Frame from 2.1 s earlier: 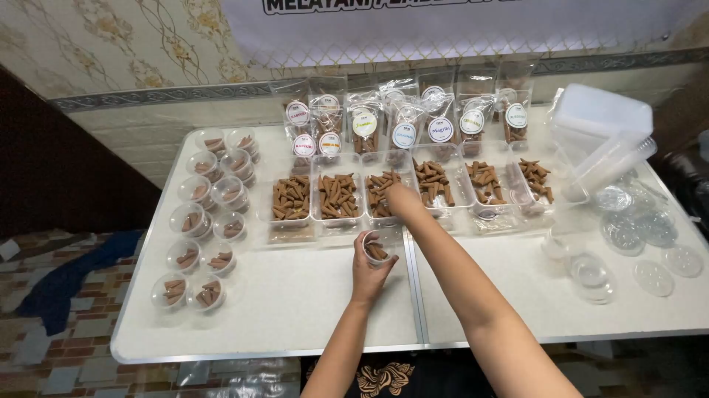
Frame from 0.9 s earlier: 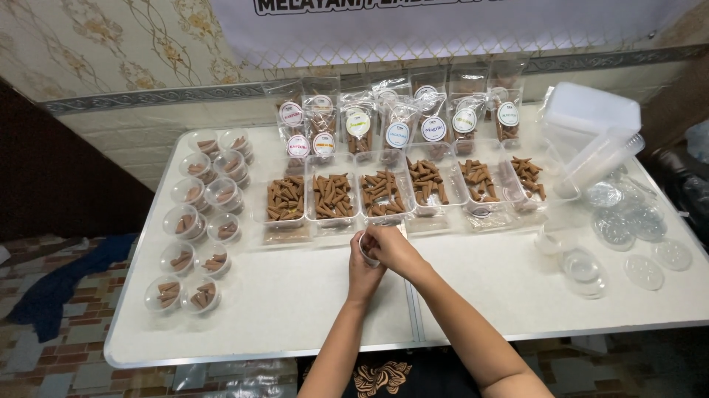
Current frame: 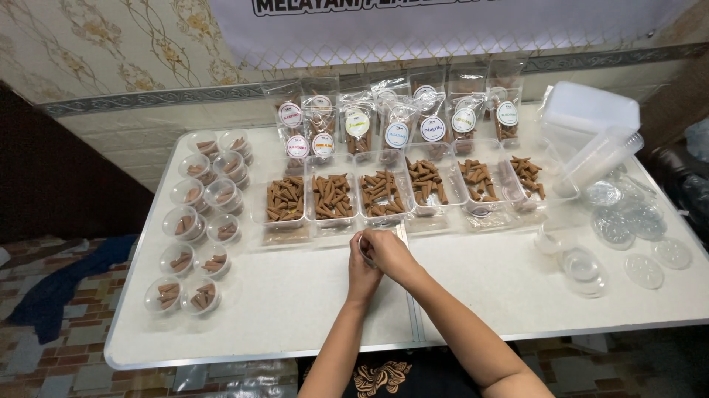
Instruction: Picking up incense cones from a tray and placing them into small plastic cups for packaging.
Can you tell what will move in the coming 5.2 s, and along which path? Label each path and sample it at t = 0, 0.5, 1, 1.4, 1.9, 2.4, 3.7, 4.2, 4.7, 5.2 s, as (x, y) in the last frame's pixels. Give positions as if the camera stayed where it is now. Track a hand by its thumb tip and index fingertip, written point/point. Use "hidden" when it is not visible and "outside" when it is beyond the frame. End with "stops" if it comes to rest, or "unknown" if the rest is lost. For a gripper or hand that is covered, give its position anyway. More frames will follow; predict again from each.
right hand: (370, 253)/(366, 249) (390, 203)/(387, 202) (376, 217)/(376, 205) (377, 220)/(378, 206) (369, 208)/(375, 205) (375, 207)/(375, 202) (385, 216)/(381, 216) (383, 218)/(382, 213) (379, 222)/(371, 210) (379, 221)/(374, 214)

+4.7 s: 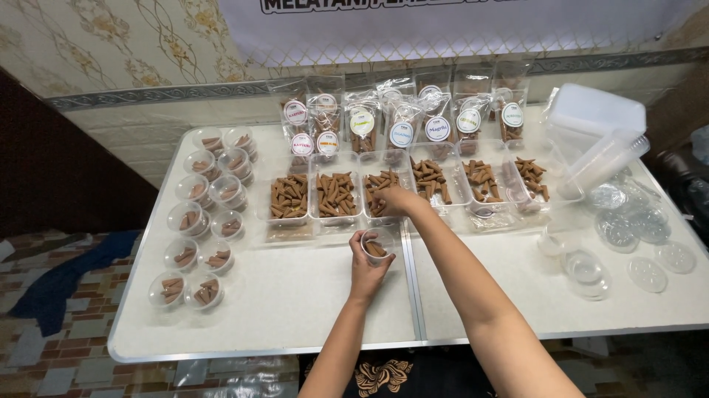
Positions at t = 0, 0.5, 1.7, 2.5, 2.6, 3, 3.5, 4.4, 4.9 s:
few brown incense cones: (378, 201) (380, 200) (384, 208) (374, 234) (374, 235) (378, 235) (378, 242) (380, 243) (380, 248)
right hand: (382, 221)/(374, 210) (382, 220)/(377, 213) (387, 215)/(384, 205) (379, 243)/(376, 234) (379, 245)/(376, 235) (381, 241)/(380, 234) (390, 251)/(381, 254) (387, 245)/(381, 239) (386, 248)/(379, 247)

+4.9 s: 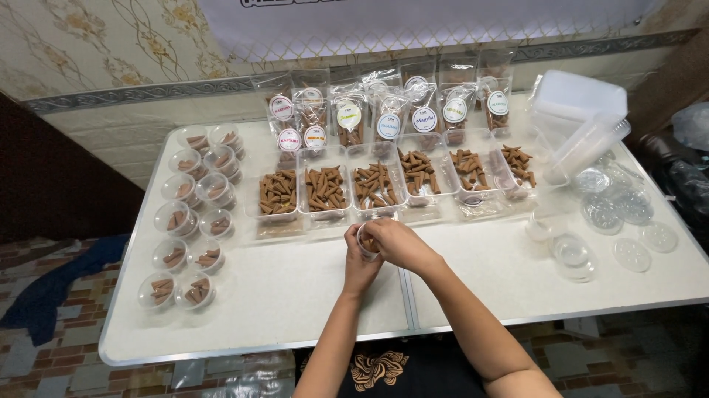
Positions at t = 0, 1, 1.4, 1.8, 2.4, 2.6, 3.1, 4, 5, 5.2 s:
small clear plastic cup: (370, 240) (371, 241) (371, 241) (371, 240) (376, 240) (377, 243) (387, 247) stops
clear round plastic lid: (569, 249) (569, 249) (569, 249) (569, 249) (569, 249) (569, 249) (569, 249) (576, 246) (389, 245) (386, 244)
few brown incense cones: (370, 241) (370, 240) (370, 240) (370, 238) (375, 242) (376, 243) (384, 247) (385, 249) hidden hidden
left hand: (389, 252)/(363, 226) (393, 253)/(367, 227) (391, 253)/(366, 226) (389, 253)/(366, 228) (397, 252)/(369, 226) (397, 254)/(372, 226) (402, 259)/(384, 228) (404, 263)/(383, 229) (395, 266)/(380, 234) (395, 265)/(382, 241)
right hand: (377, 241)/(370, 241) (370, 240)/(368, 241) (372, 243)/(370, 238) (371, 246)/(370, 239) (399, 231)/(394, 226) (449, 224)/(446, 218) (546, 249)/(589, 227) (567, 239)/(596, 224) (368, 260)/(381, 222) (370, 257)/(374, 223)

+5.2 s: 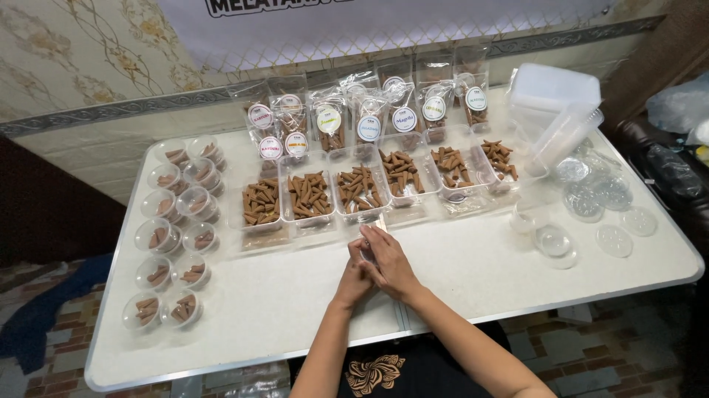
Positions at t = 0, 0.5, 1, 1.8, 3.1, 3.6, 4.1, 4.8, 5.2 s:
small clear plastic cup: (370, 253) (372, 250) (368, 247) (333, 244) (188, 230) stops
clear round plastic lid: (371, 250) (372, 246) (368, 243) (333, 239) (187, 227) stops
left hand: (383, 269)/(368, 246) (390, 268)/(363, 247) (370, 253)/(361, 250) (355, 252)/(329, 242) (209, 239)/(178, 240) (245, 237)/(222, 248) (347, 252)/(344, 251) stops
right hand: (356, 263)/(359, 229) (372, 246)/(375, 222) (379, 241)/(374, 232) (389, 236)/(375, 232) (371, 251)/(366, 250) (372, 253)/(367, 251) (373, 257)/(367, 256) (521, 222)/(524, 218) (525, 220)/(525, 222)

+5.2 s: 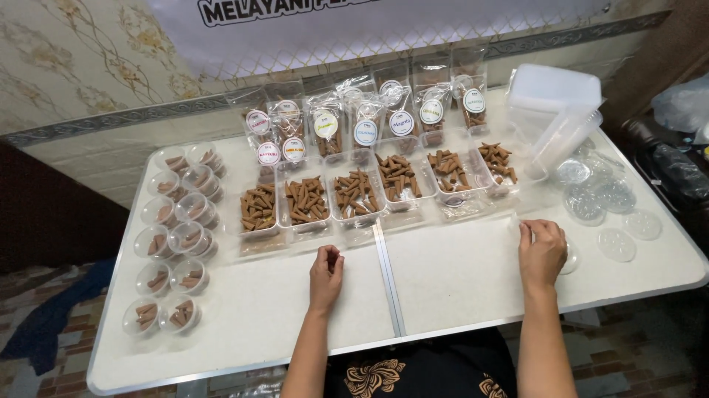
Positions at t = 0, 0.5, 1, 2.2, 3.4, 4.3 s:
small clear plastic cup: (524, 226) (521, 227) (518, 230) (409, 237) (338, 257) (302, 253)
left hand: (341, 257)/(338, 254) (342, 258)/(339, 254) (342, 259)/(339, 254) (365, 274)/(351, 253) (357, 267)/(330, 241) (323, 252)/(289, 247)
right hand: (525, 225)/(524, 226) (534, 226)/(530, 223) (537, 228)/(530, 222) (418, 248)/(415, 248) (372, 271)/(365, 268) (372, 277)/(366, 280)

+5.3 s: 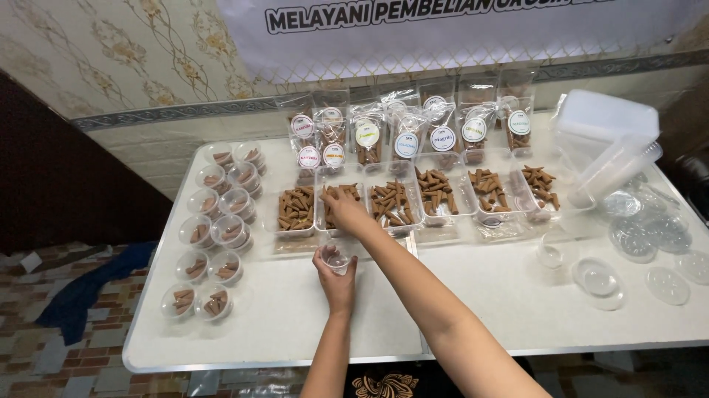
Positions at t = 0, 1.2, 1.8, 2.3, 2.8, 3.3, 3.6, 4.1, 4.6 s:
small clear plastic cup: (337, 255) (341, 253) (341, 253) (341, 253) (342, 253) (346, 252) (353, 254) (371, 264) (368, 262)
few brown incense cones: hidden (335, 203) (336, 200) (338, 200) (335, 198) (334, 197) (345, 205) (369, 252) (366, 257)
left hand: (356, 258)/(325, 247) (359, 257)/(327, 245) (361, 257)/(329, 244) (361, 257)/(329, 243) (362, 257)/(330, 244) (366, 257)/(334, 241) (375, 261)/(344, 241) (390, 276)/(368, 245) (387, 275)/(367, 245)
right hand: (331, 218)/(325, 199) (337, 212)/(334, 197) (338, 209)/(336, 208) (336, 208)/(330, 206) (335, 205)/(332, 206) (336, 206)/(330, 203) (344, 207)/(342, 200) (373, 257)/(371, 252) (374, 265)/(369, 257)

